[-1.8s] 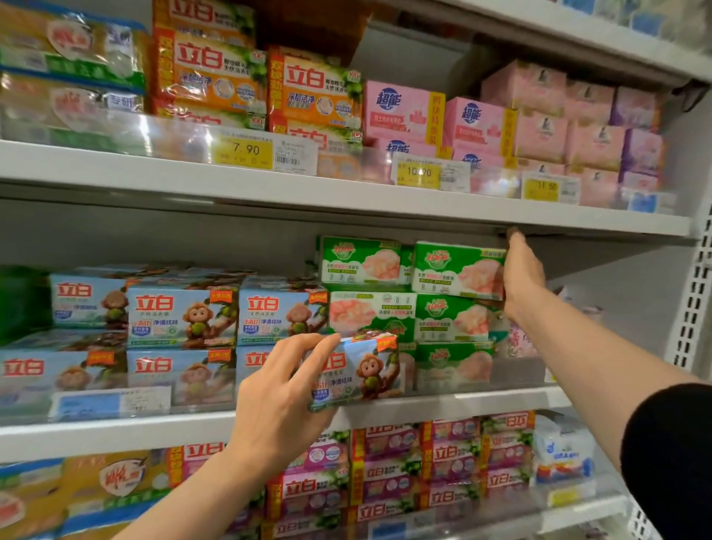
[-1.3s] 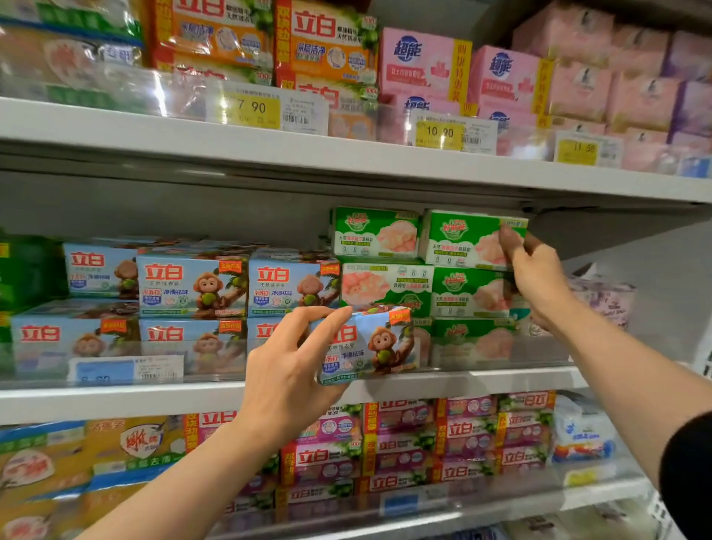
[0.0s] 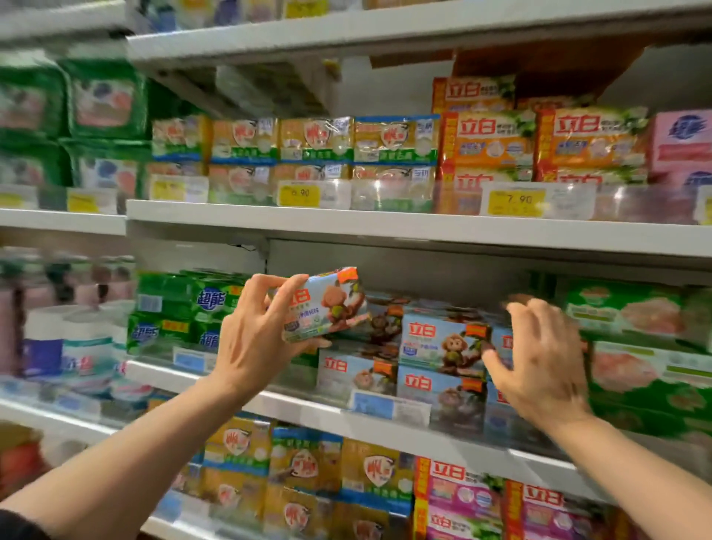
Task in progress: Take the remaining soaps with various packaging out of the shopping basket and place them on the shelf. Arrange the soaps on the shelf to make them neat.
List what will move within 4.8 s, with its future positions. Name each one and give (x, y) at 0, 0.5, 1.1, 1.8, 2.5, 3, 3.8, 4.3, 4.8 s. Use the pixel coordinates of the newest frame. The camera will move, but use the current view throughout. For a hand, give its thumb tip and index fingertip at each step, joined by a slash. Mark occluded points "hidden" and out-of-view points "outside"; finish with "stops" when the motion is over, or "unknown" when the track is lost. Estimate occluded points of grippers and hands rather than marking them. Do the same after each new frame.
blue soap pack with monkey: (323, 304) (364, 333) (370, 332) hidden hidden hidden hidden hidden hidden
left hand: (321, 348)/(304, 277) (369, 363)/(349, 306) (353, 339)/(351, 298) outside unknown
right hand: (491, 341)/(510, 310) (466, 358)/(478, 320) (466, 372)/(475, 321) outside unknown

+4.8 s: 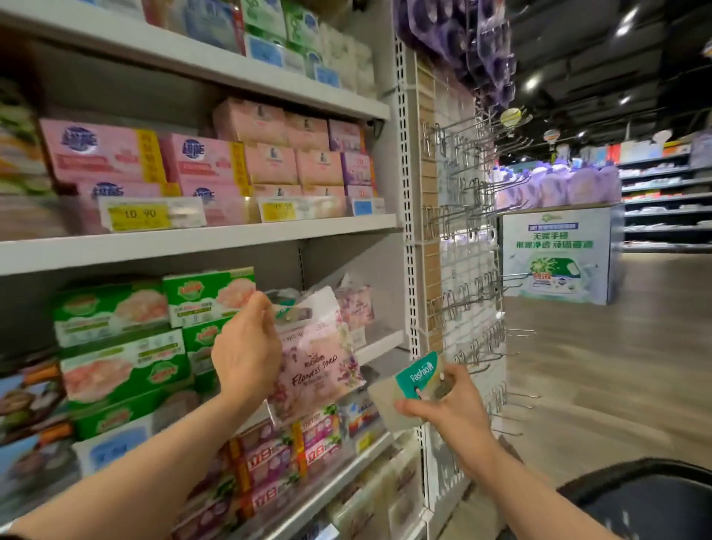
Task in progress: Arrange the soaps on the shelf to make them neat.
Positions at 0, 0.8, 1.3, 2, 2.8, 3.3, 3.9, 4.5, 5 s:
pink flower soap pouch: (313, 362) (368, 292) (371, 295) (370, 307) stops
teal Fashio soap bar: (409, 391) (423, 325) (416, 329) (379, 326) (285, 349) (296, 356) stops
left hand: (261, 309)/(266, 319) (331, 269)/(338, 273) (342, 273)/(347, 271) (328, 347)/(330, 332) (241, 404)/(236, 366) (242, 402)/(236, 359) (513, 506)/(520, 469) outside outside
right hand: (396, 409)/(431, 370) (402, 340)/(437, 315) (389, 351)/(424, 317) (357, 345)/(391, 308) (287, 341)/(297, 343) (306, 353)/(302, 340) (606, 534)/(595, 526) outside outside

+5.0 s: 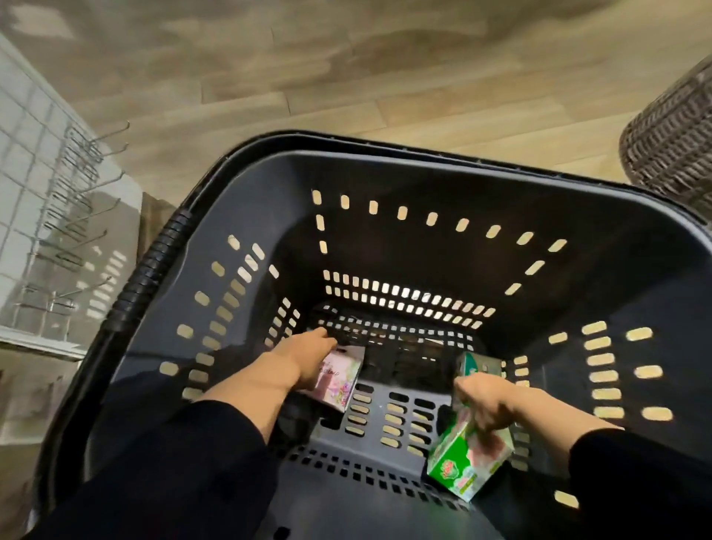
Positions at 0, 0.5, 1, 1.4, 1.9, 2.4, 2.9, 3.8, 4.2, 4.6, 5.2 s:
pink flower soap pouch: (335, 376) (346, 372) (349, 363) (354, 306) (297, 248) hidden hidden hidden hidden hidden hidden
green soap box with pink flower: (469, 454) (405, 326) (403, 325) (424, 289) (514, 235) hidden hidden hidden hidden hidden hidden
left hand: (323, 376)/(336, 345) (327, 371)/(347, 331) (336, 372)/(350, 328) (351, 335)/(346, 269) (295, 318)/(247, 195) unknown
right hand: (471, 421)/(467, 404) (421, 336)/(429, 312) (416, 335)/(427, 314) (447, 310)/(440, 285) (519, 241)/(468, 175) unknown

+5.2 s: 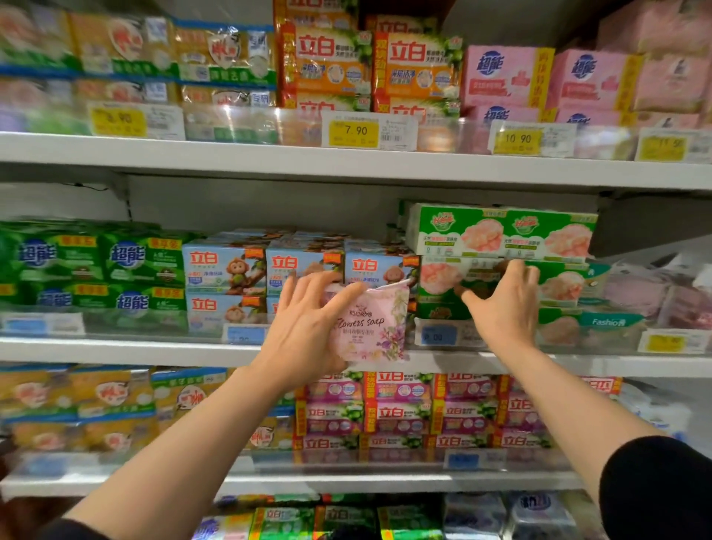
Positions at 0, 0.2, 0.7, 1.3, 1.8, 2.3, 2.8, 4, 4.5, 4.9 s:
pink flower soap pouch: (370, 323) (370, 323) (635, 348) (701, 291) (681, 295) (675, 302) (660, 301) stops
left hand: (359, 360)/(364, 282) (350, 365)/(350, 283) (631, 382)/(620, 295) (709, 316)/(711, 251) (691, 310)/(686, 255) (661, 322)/(679, 283) (668, 329)/(663, 279) unknown
right hand: (466, 289)/(504, 271) (461, 295)/(503, 275) (701, 388)/(705, 371) (711, 355)/outside (703, 351)/outside (695, 346)/outside (701, 357)/outside unknown

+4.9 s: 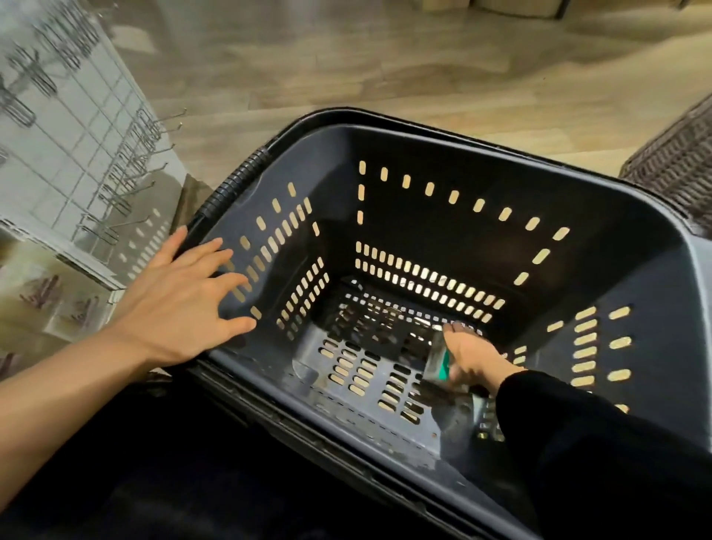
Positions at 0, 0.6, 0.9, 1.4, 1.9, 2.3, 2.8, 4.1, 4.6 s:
teal Fashio soap bar: (443, 360) (262, 187) outside hidden hidden hidden hidden hidden hidden
left hand: (262, 321)/(245, 280) (278, 287)/(272, 255) outside unknown
right hand: (443, 383)/(446, 322) (258, 237)/(298, 129) (56, 217)/(67, 59) unknown

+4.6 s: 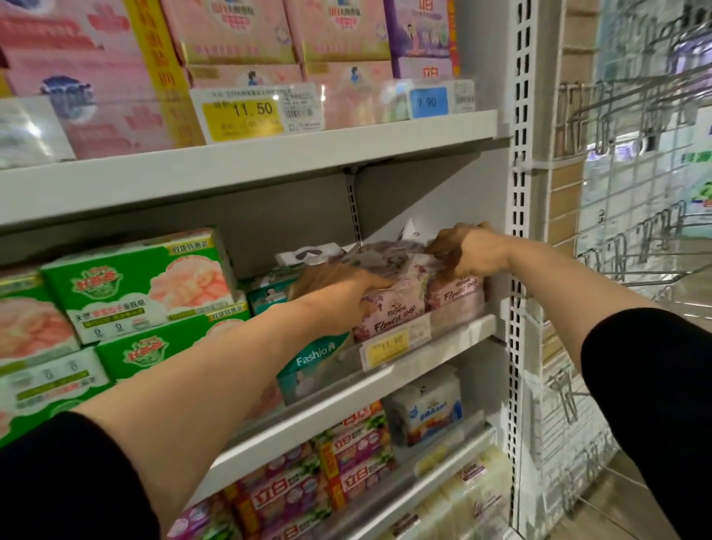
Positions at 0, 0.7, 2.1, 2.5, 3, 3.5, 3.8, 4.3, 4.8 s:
green soap box with pink flower: (139, 284) (139, 284) (158, 280) (161, 280) (161, 280) (161, 280) (161, 280) (133, 287) outside
pink flower soap pouch: (393, 301) (345, 306) stops
teal Fashio soap bar: (274, 295) (307, 311) (292, 329) stops
left hand: (376, 299)/(397, 276) (211, 415)/(185, 347) (118, 451)/(81, 368) (89, 500)/(61, 412) (146, 462)/(127, 375) (178, 434)/(150, 347) (180, 430)/(152, 345) (136, 466)/(108, 391) outside
right hand: (426, 287)/(422, 253) (323, 317)/(328, 309) (205, 260)/(194, 248) (245, 332)/(260, 304) (241, 334)/(234, 284) (239, 333)/(220, 300) (238, 334)/(232, 303) (213, 270)/(210, 255) (144, 290)/(204, 235)

